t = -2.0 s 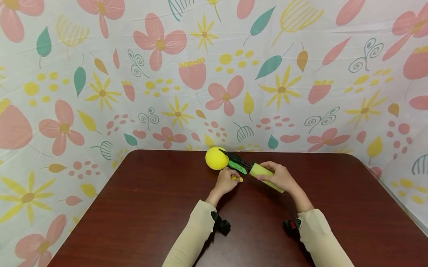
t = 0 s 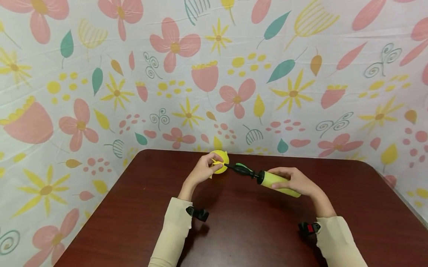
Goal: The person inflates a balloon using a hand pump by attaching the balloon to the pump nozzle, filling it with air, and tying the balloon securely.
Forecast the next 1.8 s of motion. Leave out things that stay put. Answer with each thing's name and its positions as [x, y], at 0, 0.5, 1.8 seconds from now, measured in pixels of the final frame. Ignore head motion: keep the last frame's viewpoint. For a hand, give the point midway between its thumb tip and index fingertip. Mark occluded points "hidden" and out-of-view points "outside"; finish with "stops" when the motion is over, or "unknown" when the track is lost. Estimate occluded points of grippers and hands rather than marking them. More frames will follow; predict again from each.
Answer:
yellow-green hand pump with black nozzle: [271, 180] [269, 181] [256, 180]
yellow balloon: [215, 166] [218, 171] [219, 153]
right hand: [276, 179] [274, 180] [259, 177]

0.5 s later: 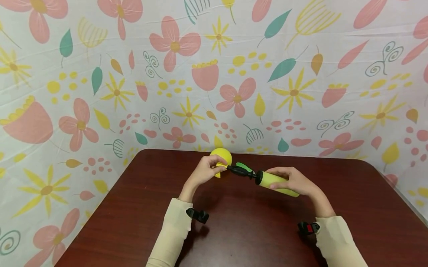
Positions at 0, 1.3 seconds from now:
yellow-green hand pump with black nozzle: [270, 180] [256, 179]
yellow balloon: [218, 171] [220, 152]
left hand: [234, 168] [232, 156]
right hand: [274, 179] [260, 176]

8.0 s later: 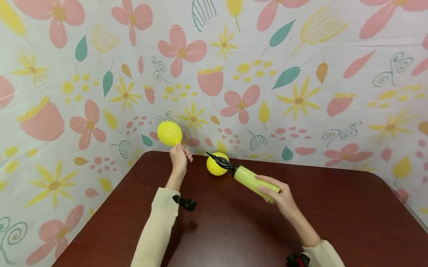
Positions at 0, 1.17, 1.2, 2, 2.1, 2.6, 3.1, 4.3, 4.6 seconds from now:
yellow-green hand pump with black nozzle: [246, 178] [251, 194] [251, 194] [273, 186] stops
yellow balloon: [169, 133] [202, 138] [203, 138] [224, 136] [225, 138] [223, 138] [227, 144] [218, 148] [237, 150]
left hand: [191, 147] [218, 159] [219, 159] [239, 159] [241, 159] [244, 158] [248, 161] [234, 159] [239, 163]
right hand: [263, 181] [273, 192] [273, 192] [268, 172] [260, 168] [240, 163] [244, 163] [260, 167] [258, 166]

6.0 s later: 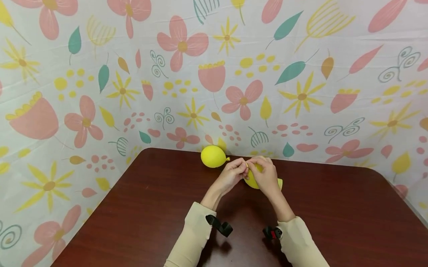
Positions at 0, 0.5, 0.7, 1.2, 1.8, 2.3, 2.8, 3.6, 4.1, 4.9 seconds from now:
yellow balloon: [253, 177] [251, 177] [246, 176] [244, 176] [247, 174] [246, 176] [240, 174] [248, 164] [244, 159] [244, 178]

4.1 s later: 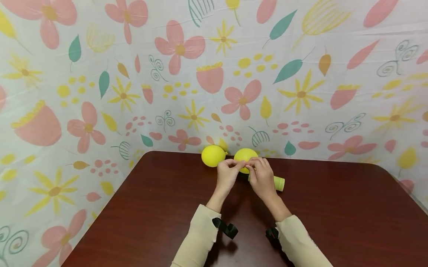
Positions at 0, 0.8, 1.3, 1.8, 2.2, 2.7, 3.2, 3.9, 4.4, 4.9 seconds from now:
yellow-green hand pump with black nozzle: [279, 183] [279, 183] [279, 183] [279, 183] [279, 183] [279, 183] [279, 183] [279, 183] [254, 182] [258, 182]
yellow balloon: [245, 159] [240, 178] [249, 191] [237, 186] [239, 183] [231, 184] [216, 183] [194, 172] [187, 171] [204, 168]
left hand: [252, 163] [258, 164] [265, 178] [254, 174] [252, 171] [243, 165] [229, 163] [213, 159] [215, 159] [232, 165]
right hand: [255, 165] [256, 163] [285, 150] [308, 149] [275, 155] [275, 157] [277, 160] [278, 170] [277, 180] [279, 178]

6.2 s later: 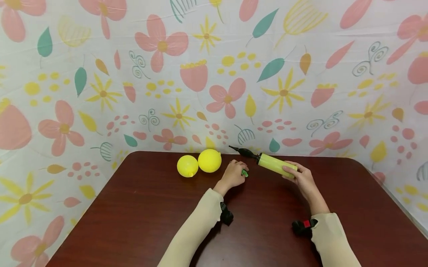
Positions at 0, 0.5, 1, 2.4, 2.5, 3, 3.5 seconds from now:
yellow-green hand pump with black nozzle: [268, 162] [270, 163] [271, 164] [264, 171] [264, 171] [262, 171] [257, 170]
green balloon: [245, 174] [243, 175] [227, 171] [216, 166] [217, 166] [217, 168] [213, 159]
left hand: [252, 173] [250, 176] [239, 166] [230, 165] [232, 166] [233, 166] [225, 159]
right hand: [290, 164] [291, 164] [295, 165] [285, 168] [285, 168] [284, 168] [279, 169]

